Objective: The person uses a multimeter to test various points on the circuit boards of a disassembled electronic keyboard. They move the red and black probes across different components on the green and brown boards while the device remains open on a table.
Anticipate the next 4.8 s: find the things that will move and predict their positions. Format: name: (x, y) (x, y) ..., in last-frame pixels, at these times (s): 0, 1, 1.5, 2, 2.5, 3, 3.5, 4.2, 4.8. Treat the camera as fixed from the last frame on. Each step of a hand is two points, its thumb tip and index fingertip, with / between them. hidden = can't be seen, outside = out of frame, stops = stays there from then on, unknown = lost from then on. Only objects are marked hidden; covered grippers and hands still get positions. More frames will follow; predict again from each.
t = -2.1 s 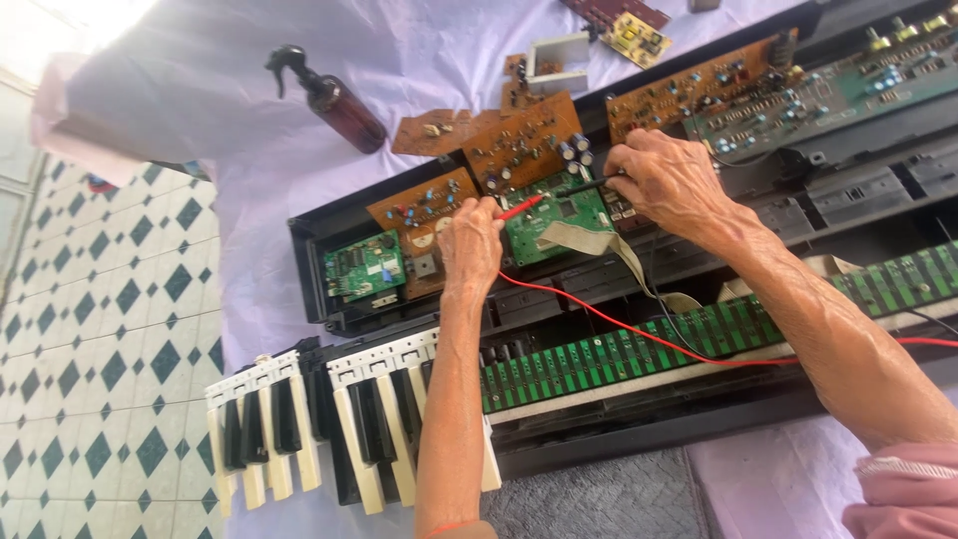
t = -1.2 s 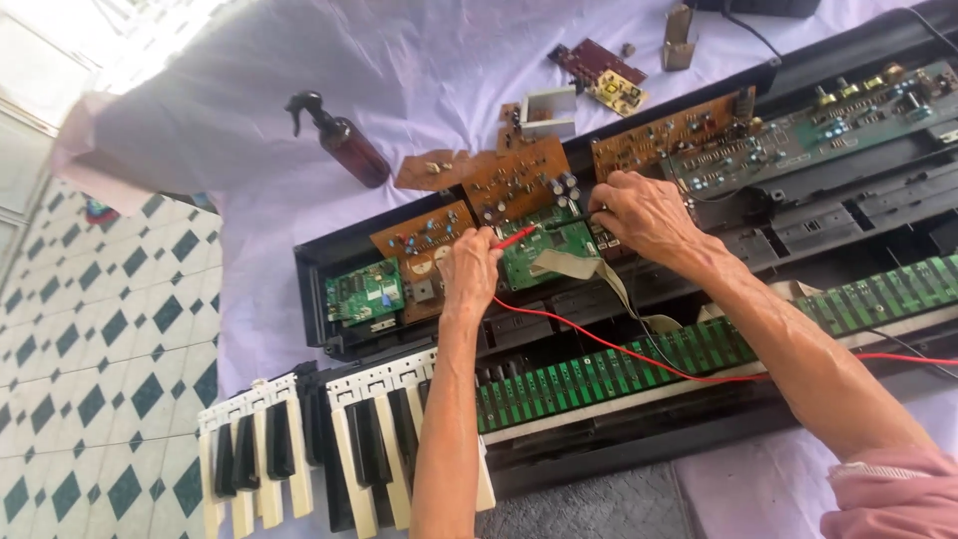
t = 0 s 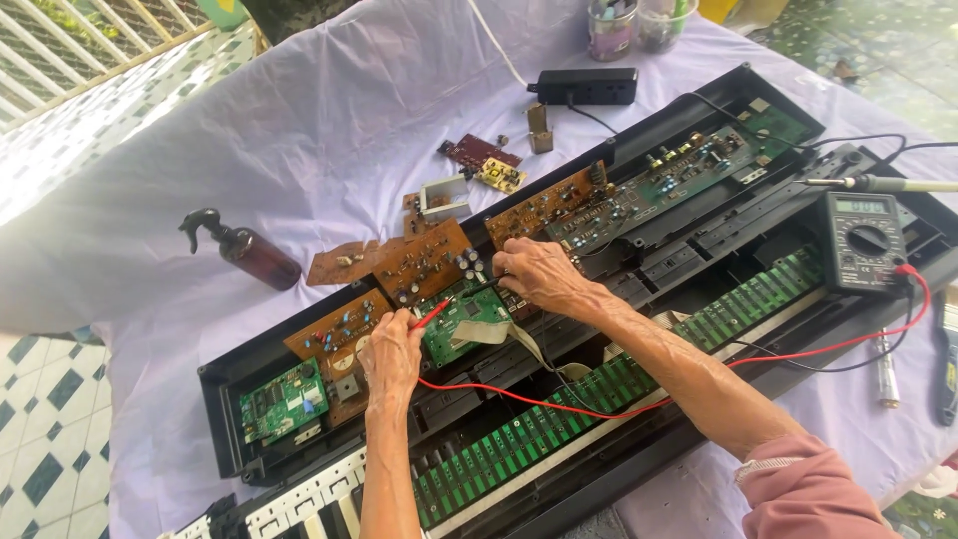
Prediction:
black multimeter probe: (482, 287) (485, 286) (485, 283) (497, 264) (539, 244) (557, 246) (554, 252) stops
right hand: (501, 282)/(502, 274) (503, 282)/(503, 272) (502, 280)/(506, 269) (509, 267)/(509, 259) (557, 237)/(556, 229) (575, 240)/(575, 232) (573, 243)/(573, 237) stops

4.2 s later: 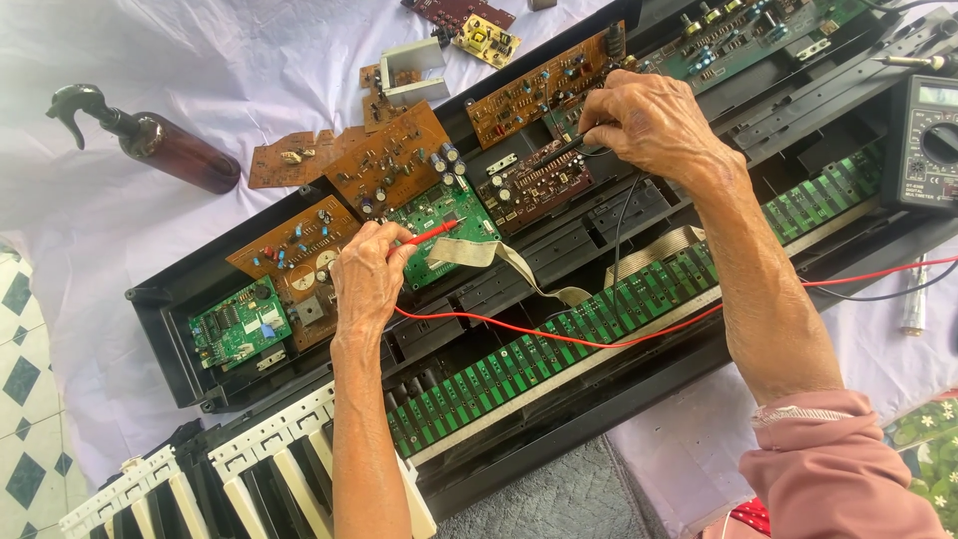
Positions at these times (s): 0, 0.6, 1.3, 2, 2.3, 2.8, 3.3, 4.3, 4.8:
black multimeter probe: (563, 151) (557, 155) (561, 151) (559, 155) (557, 155) (558, 154) (514, 163) (488, 185) (488, 185)
right hand: (590, 137)/(589, 131) (582, 143)/(585, 139) (588, 141)/(586, 135) (586, 142)/(585, 137) (580, 147)/(582, 138) (585, 143)/(586, 133) (542, 154)/(546, 146) (511, 181)/(514, 175) (512, 177)/(513, 174)

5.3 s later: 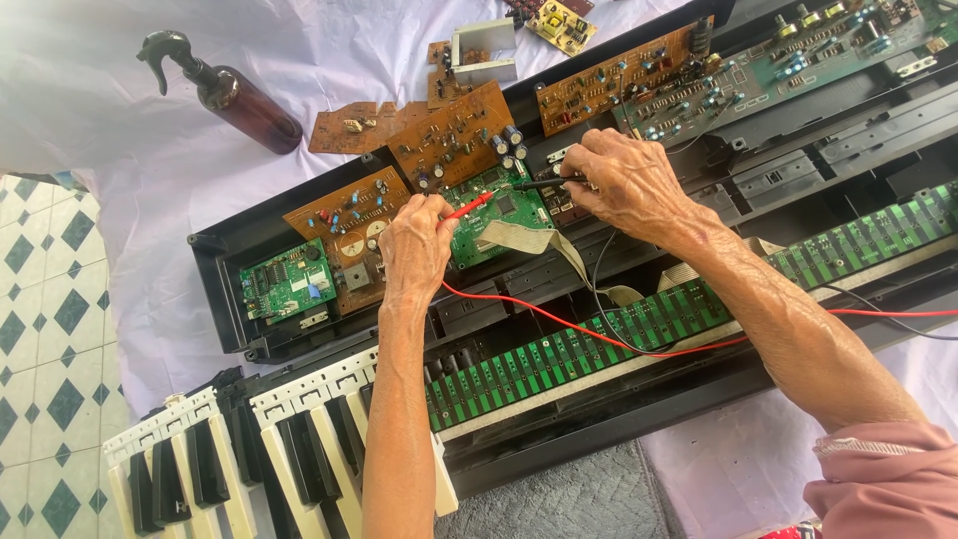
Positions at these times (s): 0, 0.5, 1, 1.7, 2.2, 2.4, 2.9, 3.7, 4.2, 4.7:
red multimeter probe: (469, 207) (465, 207) (447, 205) stops
black multimeter probe: (546, 183) (541, 185) (540, 181) (510, 187) (514, 189) (513, 192) (520, 188) (510, 197) stops
right hand: (572, 180)/(573, 174) (567, 182)/(570, 177) (566, 180)/(568, 175) (535, 187)/(537, 179) (540, 186)/(543, 183) (539, 189)/(542, 184) (544, 181)/(547, 179) (537, 193)/(538, 188) (526, 197)/(531, 194) (526, 198)/(531, 194)

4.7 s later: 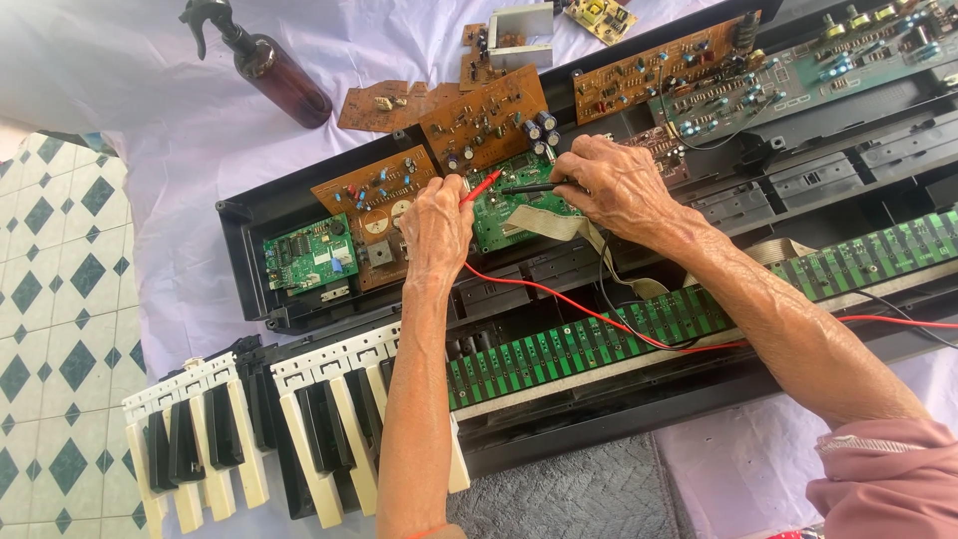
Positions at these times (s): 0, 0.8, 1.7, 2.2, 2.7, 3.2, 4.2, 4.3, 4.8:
black multimeter probe: (534, 187) (535, 188) (586, 125) (598, 128) (634, 87) (634, 92) (641, 102) stops
right hand: (557, 185)/(563, 182) (561, 184)/(563, 181) (615, 127)/(624, 119) (627, 128)/(633, 117) (663, 95)/(673, 83) (664, 98)/(675, 92) stops

